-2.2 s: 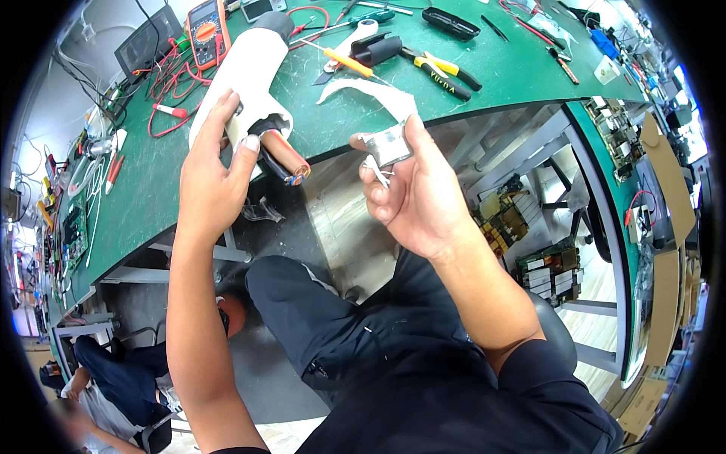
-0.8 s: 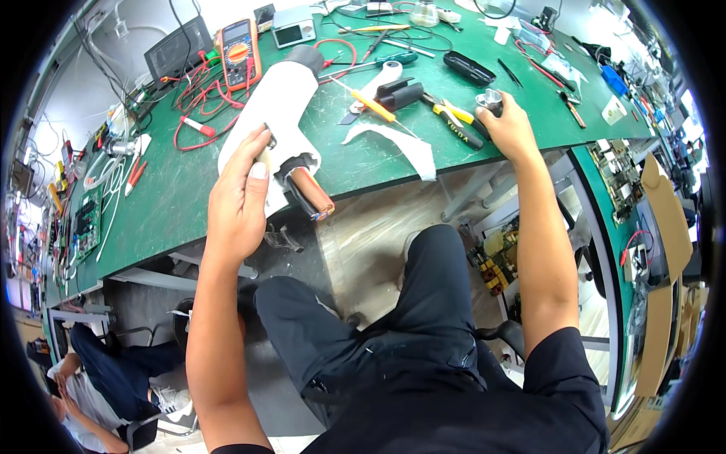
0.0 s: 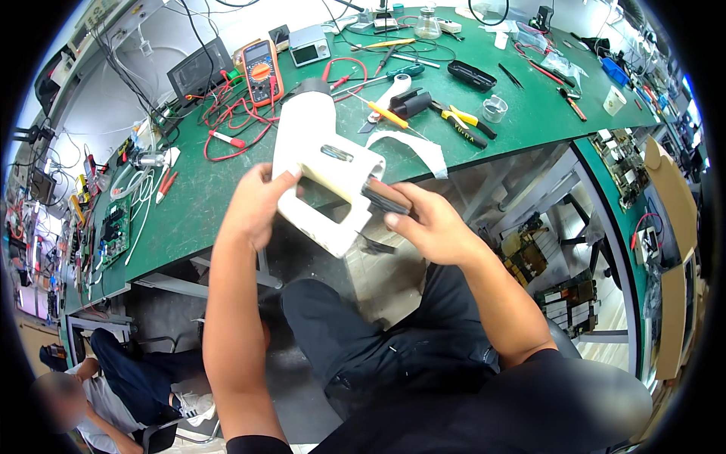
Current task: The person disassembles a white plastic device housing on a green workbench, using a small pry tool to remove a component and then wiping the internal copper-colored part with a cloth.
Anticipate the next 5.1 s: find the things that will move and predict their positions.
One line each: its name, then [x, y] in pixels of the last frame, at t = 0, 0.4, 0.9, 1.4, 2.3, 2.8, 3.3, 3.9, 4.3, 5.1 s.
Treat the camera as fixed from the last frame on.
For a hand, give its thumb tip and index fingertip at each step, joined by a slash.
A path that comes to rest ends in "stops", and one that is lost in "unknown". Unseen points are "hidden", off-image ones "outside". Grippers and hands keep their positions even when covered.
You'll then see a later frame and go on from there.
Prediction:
white plastic charging gun housing: [314, 153] [313, 206] [312, 217] [312, 232] [391, 336] [405, 329] [401, 336] [382, 339] [365, 331] [348, 342]
black connector head with orange cable: [312, 87] [297, 124] [287, 133] [275, 120] [430, 252] [454, 252] [464, 226] [466, 227] [452, 222] [429, 244]
left hand: [296, 166]/[289, 167] [314, 238]/[303, 222] [320, 253]/[301, 233] [324, 291]/[281, 252] [359, 381]/[347, 331] [340, 389]/[379, 365] [335, 405]/[371, 368] [313, 397]/[349, 376] [350, 367]/[338, 340] [348, 357]/[340, 304]
right hand: [386, 218]/[385, 197] [413, 252]/[398, 238] [418, 251]/[411, 234] [443, 257]/[402, 258] [488, 234]/[419, 188] [510, 233]/[426, 188] [548, 197]/[449, 171] [563, 207]/[462, 163] [523, 199]/[453, 166] [494, 215]/[429, 182]

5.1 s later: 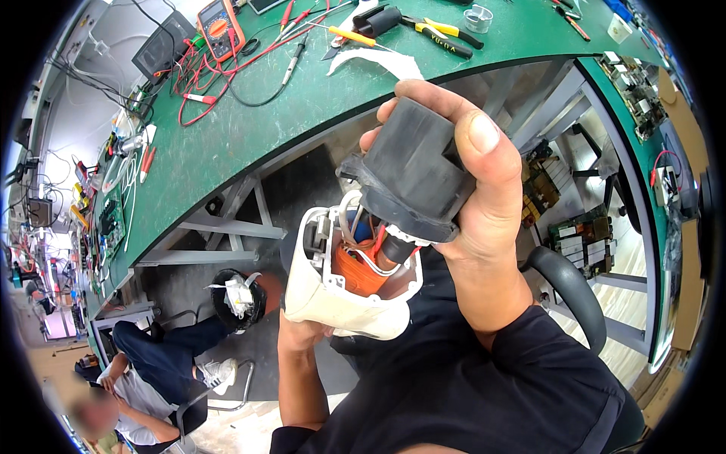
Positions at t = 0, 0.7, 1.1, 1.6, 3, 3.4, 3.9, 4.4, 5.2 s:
white plastic charging gun housing: [335, 289] [334, 295] [331, 293] [348, 307] [335, 286] [271, 226] [303, 234] [314, 249] [324, 250]
black connector head with orange cable: [411, 168] [422, 179] [418, 187] [434, 213] [407, 198] [393, 115] [400, 123] [387, 132] [397, 140]
left hand: [336, 307]/[328, 248] [347, 306]/[330, 263] [349, 288]/[334, 255] [343, 301]/[333, 288] [341, 258]/[327, 244] [390, 288]/[323, 257] [372, 292]/[338, 223] [380, 263]/[322, 241] [395, 279]/[348, 234]
right hand: [469, 112]/[388, 89] [507, 124]/[408, 94] [502, 158]/[412, 92] [591, 279]/[431, 87] [582, 237]/[405, 69] [551, 57]/[388, 16] [545, 65]/[387, 20] [453, 63]/[400, 48] [464, 76]/[420, 48]

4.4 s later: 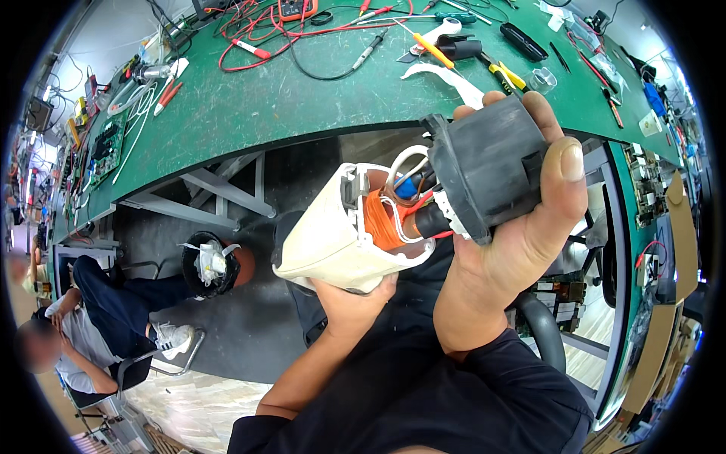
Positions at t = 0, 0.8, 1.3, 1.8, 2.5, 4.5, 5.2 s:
white plastic charging gun housing: [331, 241] [342, 244] [336, 242] [340, 240] [340, 239] [260, 191] [253, 166]
black connector head with orange cable: [488, 165] [492, 175] [495, 172] [505, 169] [503, 161] [441, 316] [428, 306]
left hand: [393, 272]/[341, 236] [406, 291]/[368, 235] [402, 280]/[365, 235] [406, 280]/[373, 235] [405, 281]/[364, 236] [262, 227]/[227, 161] [263, 199]/[240, 141]
right hand: [577, 146]/[514, 97] [579, 158]/[529, 104] [582, 153]/[533, 103] [593, 155]/[545, 105] [585, 144]/[544, 109] [432, 369]/[401, 273] [411, 363]/[404, 255]

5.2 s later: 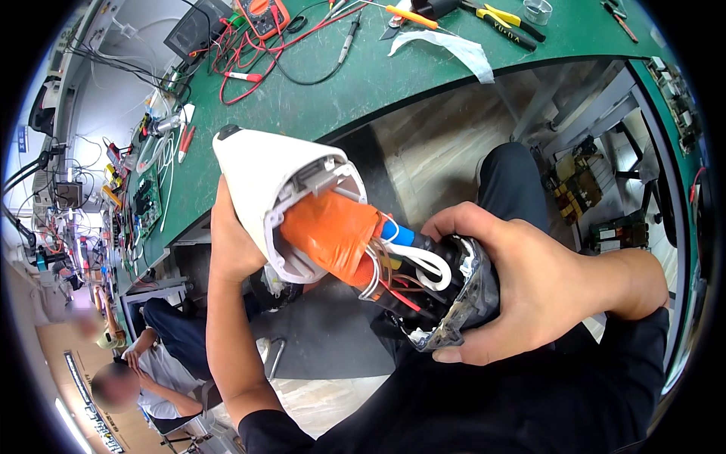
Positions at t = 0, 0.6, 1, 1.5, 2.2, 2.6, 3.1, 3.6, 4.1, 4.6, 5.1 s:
white plastic charging gun housing: [272, 187] [299, 210] [298, 207] [301, 177] [294, 95] [299, 91] stops
black connector head with orange cable: [459, 293] [465, 307] [466, 315] [467, 312] [362, 250] [363, 240] [366, 237] [365, 238] [367, 236] [380, 198] [380, 207]
left hand: [290, 214]/[255, 167] [286, 228]/[234, 179] [291, 231]/[241, 171] [284, 218]/[242, 162] [257, 137]/[232, 96] [355, 230]/[353, 195] [358, 229]/[356, 193] [364, 228]/[363, 194] [364, 224]/[362, 193] [388, 199]/[376, 180] [383, 203]/[372, 184]
right hand: [447, 354]/[428, 242] [387, 312]/[369, 270] [399, 304]/[401, 262] [409, 250]/[389, 263] [339, 215]/[328, 185] [341, 165]/[344, 183] [356, 164]/[336, 147] [353, 153]/[346, 141] [358, 154]/[346, 137] [379, 134]/[359, 118] [366, 136]/[346, 124]

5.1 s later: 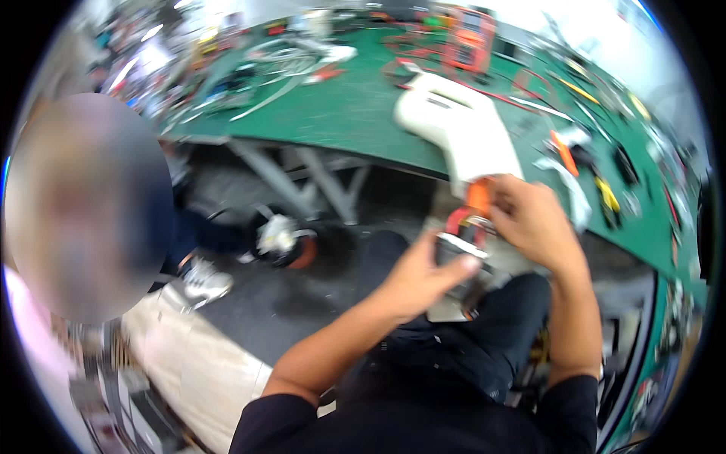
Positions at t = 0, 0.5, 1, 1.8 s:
black connector head with orange cable: [459, 259] [442, 273] stops
left hand: [472, 259]/[459, 238] [455, 262]/[446, 236] [464, 268]/[453, 240] [467, 269]/[458, 239]
right hand: [494, 207]/[487, 187] [481, 217]/[489, 203] [487, 218]/[494, 208] [498, 213]/[495, 199]

